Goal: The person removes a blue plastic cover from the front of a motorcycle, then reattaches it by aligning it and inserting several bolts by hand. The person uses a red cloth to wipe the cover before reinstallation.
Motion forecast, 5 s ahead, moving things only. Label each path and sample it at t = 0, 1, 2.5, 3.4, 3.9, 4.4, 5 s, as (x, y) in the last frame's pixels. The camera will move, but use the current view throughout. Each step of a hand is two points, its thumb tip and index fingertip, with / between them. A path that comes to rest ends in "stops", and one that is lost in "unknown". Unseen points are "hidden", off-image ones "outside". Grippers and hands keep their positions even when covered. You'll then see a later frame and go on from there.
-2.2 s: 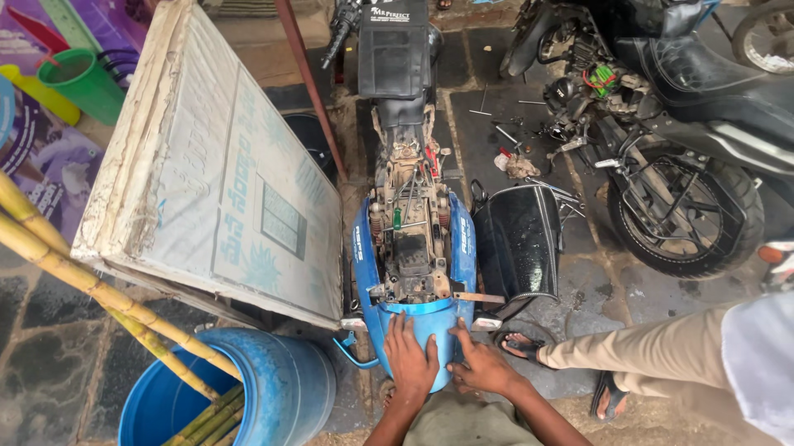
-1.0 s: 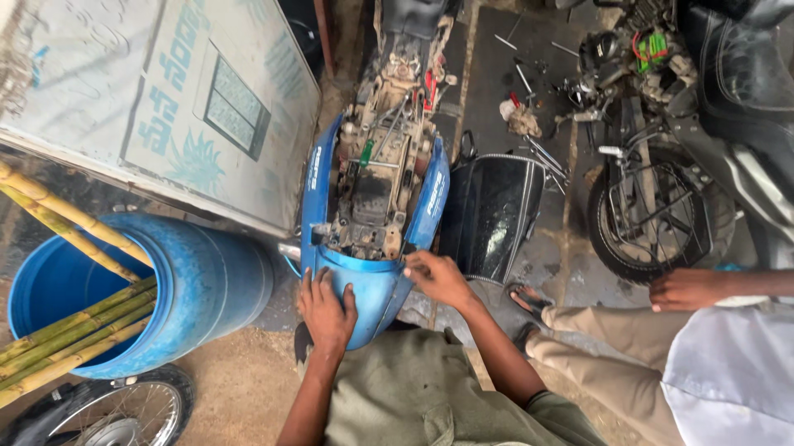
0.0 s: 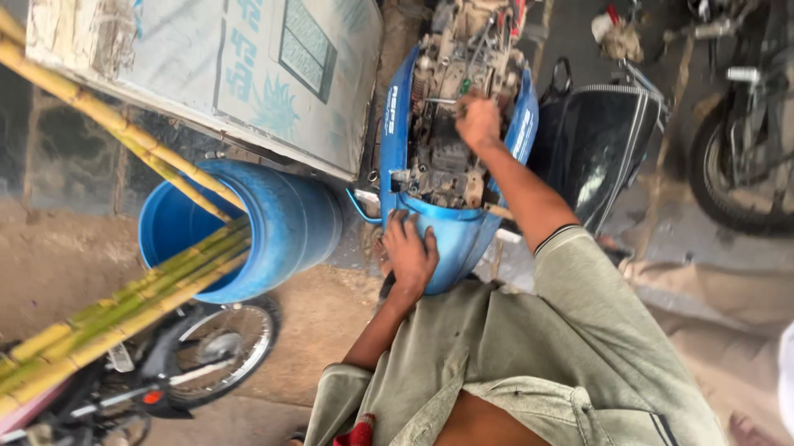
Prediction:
small metal bolt: hidden hidden hidden outside (548, 24) (529, 55) (523, 58)
left hand: (428, 231)/(413, 214) (429, 223)/(407, 213) (603, 167)/(583, 146) (604, 169)/(578, 147) (529, 82)/(520, 63) (517, 74)/(510, 64) (515, 74)/(512, 68)
right hand: (457, 108)/(455, 100) (492, 86)/(502, 68) outside outside (543, 23)/(540, 14) (520, 59)/(512, 52) (508, 60)/(509, 52)

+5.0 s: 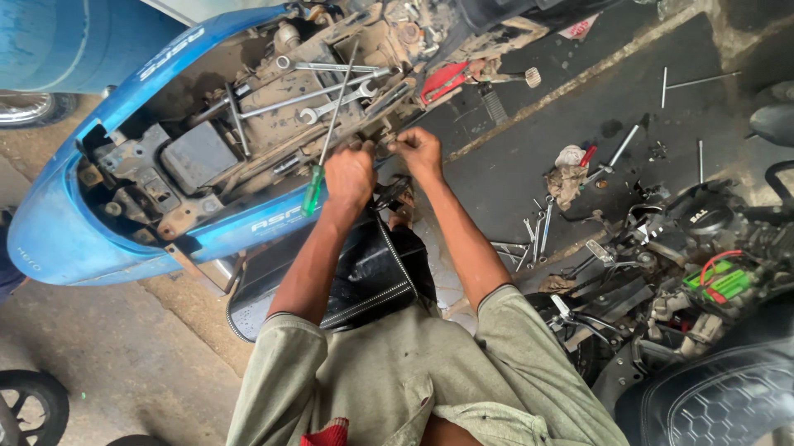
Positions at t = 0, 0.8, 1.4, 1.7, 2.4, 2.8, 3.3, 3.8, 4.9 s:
left hand: (368, 153)/(372, 144) (371, 162)/(371, 147) (376, 162)/(376, 154) (377, 154)/(376, 152) (379, 152)/(378, 148) stops

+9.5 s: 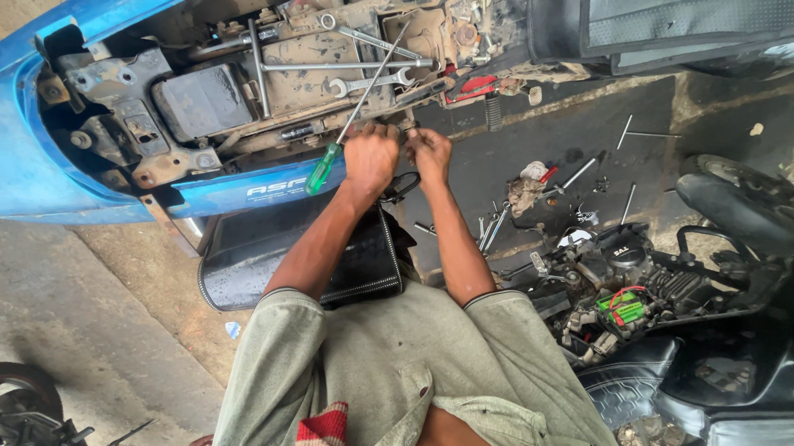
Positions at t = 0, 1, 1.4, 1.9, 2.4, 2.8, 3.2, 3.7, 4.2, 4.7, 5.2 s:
blue plastic motorcycle cover: (20, 159) (18, 153) (9, 144) (9, 144) (9, 144) (9, 144) (9, 144) (60, 185) (65, 188) (71, 182) (74, 187)
small metal bolt: hidden hidden hidden hidden hidden (400, 72) outside outside outside outside outside
left hand: (394, 140)/(390, 136) (392, 139)/(392, 131) (390, 190)/(402, 153) (380, 252)/(383, 227) (382, 236)/(381, 220) (392, 130)/(376, 111) (350, 4)/outside outside outside (331, 13)/outside (328, 15)/(326, 1)
right hand: (402, 119)/(403, 118) (401, 119)/(403, 121) (400, 123)/(401, 119) (488, 15)/(483, 1) outside (408, 69)/(410, 54) outside outside outside outside outside

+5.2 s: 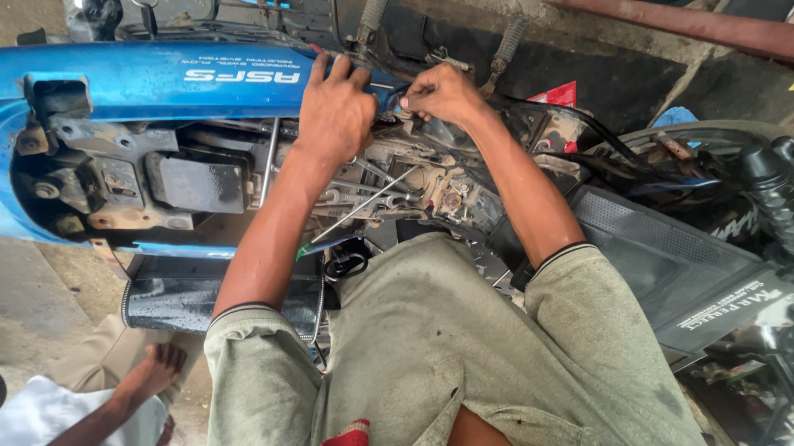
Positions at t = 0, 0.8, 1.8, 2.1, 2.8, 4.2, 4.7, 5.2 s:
blue plastic motorcycle cover: (7, 167) outside outside outside outside outside outside outside
left hand: (359, 127)/(363, 113) (361, 126)/(363, 109) (360, 124)/(361, 109) (360, 123)/(363, 108) (382, 109)/(386, 86) (382, 105)/(386, 81) (384, 104)/(387, 80) (395, 99)/(387, 82)

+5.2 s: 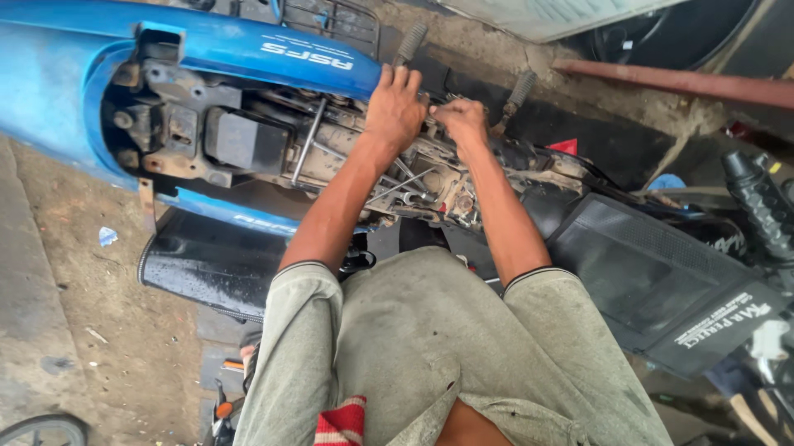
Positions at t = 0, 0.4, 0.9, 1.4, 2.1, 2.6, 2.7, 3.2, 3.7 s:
blue plastic motorcycle cover: (60, 97) (63, 98) (64, 98) (67, 94) (73, 94) (80, 129) stops
small metal bolt: (433, 109) (435, 105) (437, 104) (437, 109) (437, 107) (441, 97) (443, 95) hidden hidden
black motorcycle side box: (226, 266) (226, 266) (226, 266) (226, 266) (226, 266) (226, 266) (226, 266) (274, 245) (264, 258)
left hand: (423, 113)/(418, 100) (430, 108)/(419, 95) (426, 110)/(417, 95) (426, 111)/(420, 78) (432, 107)/(424, 74) (397, 250)/(398, 215) (342, 269)/(330, 241) (198, 237)/(184, 236) (205, 252)/(199, 242)
right hand: (428, 107)/(435, 113) (432, 104)/(434, 110) (431, 101)/(434, 110) (431, 101)/(436, 110) (432, 100)/(432, 103) (433, 92)/(439, 98) (436, 90)/(441, 95) (272, 162)/(268, 146) (200, 173)/(199, 159)

